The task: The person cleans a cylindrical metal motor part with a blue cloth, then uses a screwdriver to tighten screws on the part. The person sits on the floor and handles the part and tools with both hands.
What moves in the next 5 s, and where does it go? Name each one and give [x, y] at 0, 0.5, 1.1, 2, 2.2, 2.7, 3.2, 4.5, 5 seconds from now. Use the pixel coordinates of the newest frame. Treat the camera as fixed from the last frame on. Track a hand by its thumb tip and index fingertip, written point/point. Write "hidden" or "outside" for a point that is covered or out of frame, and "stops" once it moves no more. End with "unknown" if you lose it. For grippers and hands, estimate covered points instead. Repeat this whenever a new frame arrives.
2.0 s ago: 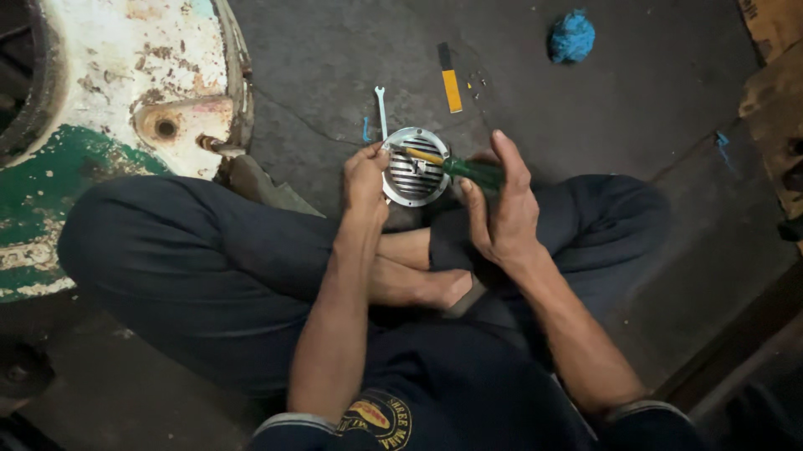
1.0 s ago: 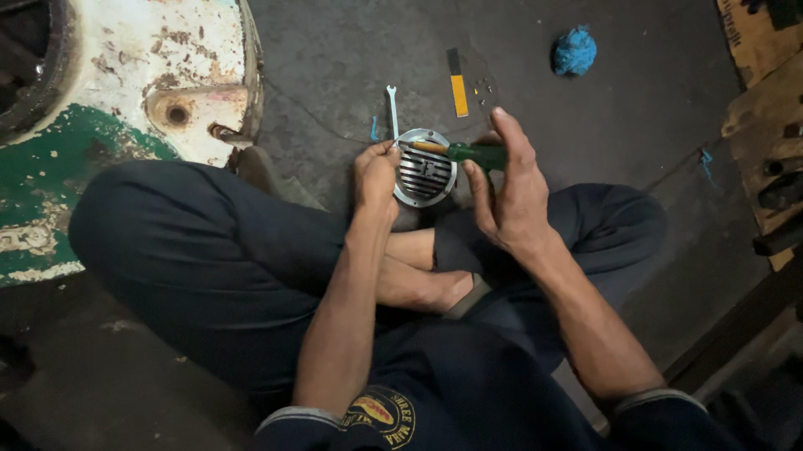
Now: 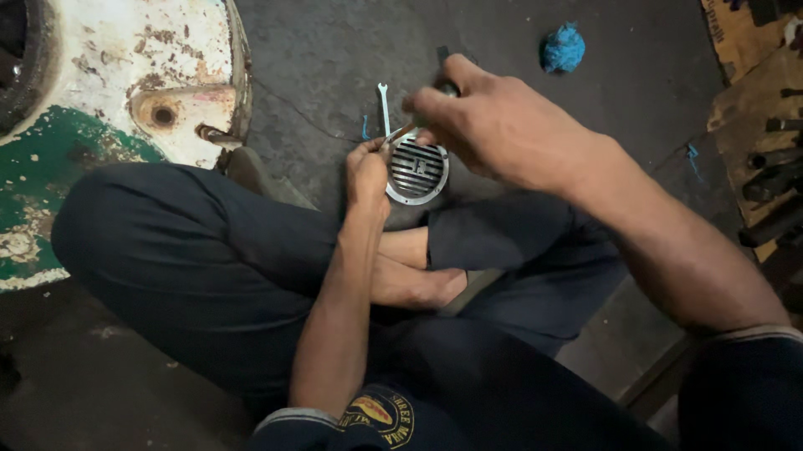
round metal motor part with chrome grille: [415, 169] [416, 165] [416, 164] [420, 170] [420, 190] [417, 190] stops
green-handled screwdriver with yellow shaft: [415, 121] [411, 127] [417, 134] hidden hidden [421, 152] [432, 149] stops
left hand: [387, 144]/[393, 138] [388, 145]/[393, 138] [390, 146]/[384, 128] [392, 152]/[395, 142] [397, 167]/[401, 158] [396, 165]/[402, 158] [397, 164]/[403, 158] [393, 171]/[403, 162] [391, 169]/[403, 160]
right hand: [434, 132]/[432, 103] [441, 136]/[425, 107] [440, 140]/[436, 107] [463, 158]/[437, 132] [456, 168]/[439, 138] [440, 160]/[443, 137] [457, 178]/[444, 154] [456, 152]/[457, 132] [458, 166]/[446, 149]

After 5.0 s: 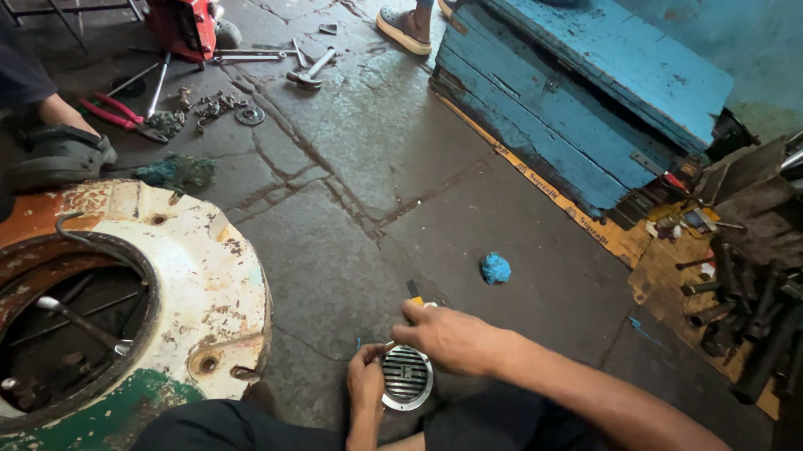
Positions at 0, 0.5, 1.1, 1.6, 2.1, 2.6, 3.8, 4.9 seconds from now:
round metal motor part with chrome grille: [404, 377] [404, 376] [406, 377] [406, 377] [404, 380] [407, 384] [391, 367] [382, 379]
green-handled screwdriver with yellow shaft: [394, 343] [391, 345] hidden hidden [399, 337] [412, 302] [396, 292] [396, 292]
right hand: [415, 349]/[403, 337] [405, 355]/[399, 335] [412, 353]/[403, 343] [412, 361]/[397, 350] [428, 337]/[411, 332] [444, 305]/[444, 299] [390, 360]/[391, 352] [388, 362]/[383, 350]

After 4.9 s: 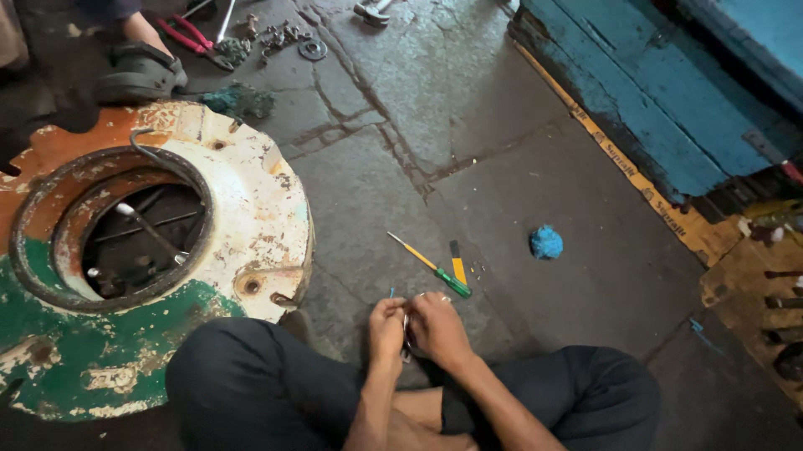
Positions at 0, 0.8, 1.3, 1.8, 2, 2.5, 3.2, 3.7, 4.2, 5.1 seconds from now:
round metal motor part with chrome grille: [408, 333] [431, 325] [445, 307] [439, 309] [437, 310] [423, 316] [433, 342] stops
small silver wrench: [434, 293] [434, 293] [434, 293] [434, 293] [434, 293] [434, 293] [422, 295] [446, 291] [456, 296] [447, 306]
left hand: [401, 310]/[404, 301] [436, 308]/[433, 293] [447, 296]/[441, 276] [447, 305]/[433, 274] [449, 307]/[430, 281] [432, 331]/[426, 303] [445, 350]/[439, 328] [439, 336]/[432, 324] [446, 333]/[437, 323] [448, 337]/[439, 325]
right hand: [416, 319]/[413, 307] [453, 293]/[447, 297] [481, 273]/[483, 272] [490, 259]/[485, 252] [493, 250]/[495, 244] [464, 301]/[464, 291] [436, 301]/[435, 291] [451, 287]/[447, 289] [464, 281]/[447, 289] [442, 286]/[440, 297]

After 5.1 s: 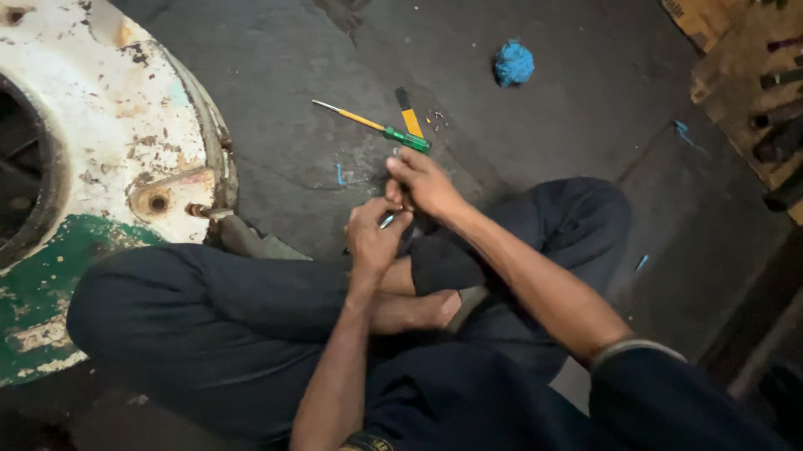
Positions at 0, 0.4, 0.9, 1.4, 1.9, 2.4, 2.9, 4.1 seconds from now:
small silver wrench: [401, 183] [396, 184] [419, 187] [425, 187] [417, 177] [395, 191] [382, 193] hidden
right hand: [387, 163]/[388, 176] [389, 168]/[389, 178] [429, 154]/[421, 167] [437, 159]/[428, 171] [419, 152]/[417, 163] [386, 179]/[398, 178] [387, 191]/[390, 184] [392, 172]/[395, 167]

